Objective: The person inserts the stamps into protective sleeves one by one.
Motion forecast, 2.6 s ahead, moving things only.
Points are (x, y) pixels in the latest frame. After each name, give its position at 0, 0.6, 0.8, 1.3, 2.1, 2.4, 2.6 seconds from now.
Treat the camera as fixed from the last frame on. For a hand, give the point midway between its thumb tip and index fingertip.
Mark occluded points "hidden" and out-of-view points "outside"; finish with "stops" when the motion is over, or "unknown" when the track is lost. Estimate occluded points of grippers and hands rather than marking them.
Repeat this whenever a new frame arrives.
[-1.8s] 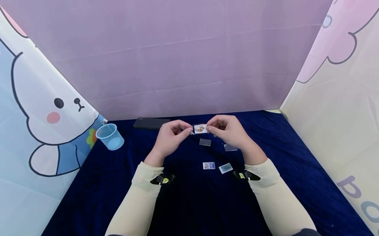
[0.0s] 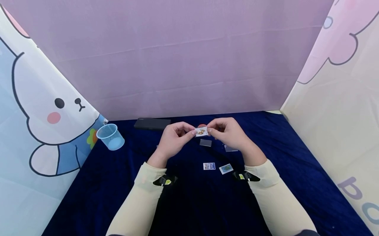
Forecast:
white stamp with orange picture in a clear sleeve: (202, 132) (199, 130) (196, 129) (190, 130) (186, 135) (185, 138) (185, 140)
left hand: (194, 132) (192, 130) (189, 130) (184, 130) (180, 135) (180, 138) (180, 139)
right hand: (206, 131) (208, 127) (208, 126) (213, 136) (215, 148) (213, 153) (212, 156)

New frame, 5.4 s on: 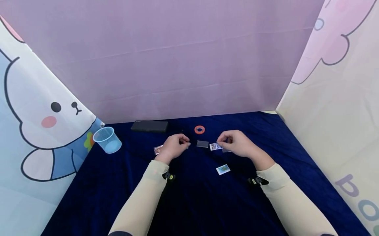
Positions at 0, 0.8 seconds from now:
blue and white patterned stamp: (216, 146) (228, 133)
left hand: (189, 143) (199, 144)
right hand: (218, 144) (231, 131)

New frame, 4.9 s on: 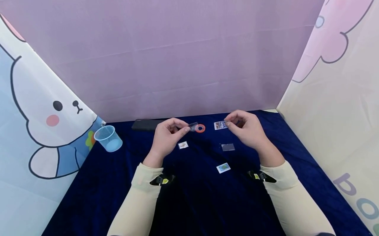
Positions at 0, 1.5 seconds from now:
blue and white patterned stamp: (220, 125) (209, 129)
right hand: (226, 122) (214, 128)

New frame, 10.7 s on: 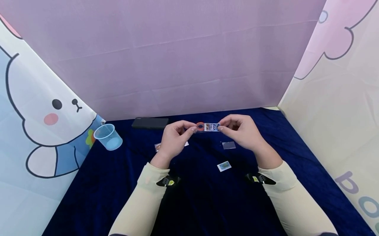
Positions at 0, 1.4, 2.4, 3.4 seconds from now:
blue and white patterned stamp: (211, 127) (207, 130) (207, 132) (207, 134)
clear plastic stamp sleeve: (202, 127) (205, 130) (205, 132) (206, 134)
right hand: (218, 127) (214, 130) (213, 133) (214, 134)

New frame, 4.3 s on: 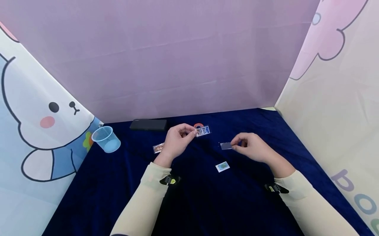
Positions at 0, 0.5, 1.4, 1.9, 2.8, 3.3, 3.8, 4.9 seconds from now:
blue and white patterned stamp: (203, 131) (200, 133) (203, 142) (203, 143) (203, 144) (204, 144) hidden hidden
clear plastic stamp sleeve: (202, 131) (200, 133) (203, 142) (203, 143) (203, 144) (204, 144) hidden hidden
green and light blue stamp: (223, 167) (223, 167) (223, 167) (222, 168) (225, 168) (232, 158) (246, 143) (267, 130)
left hand: (196, 132) (194, 133) (198, 140) (197, 143) (198, 143) (199, 144) (214, 145) (222, 143)
right hand: (230, 147) (233, 156) (228, 164) (226, 167) (229, 168) (236, 159) (251, 146) (269, 133)

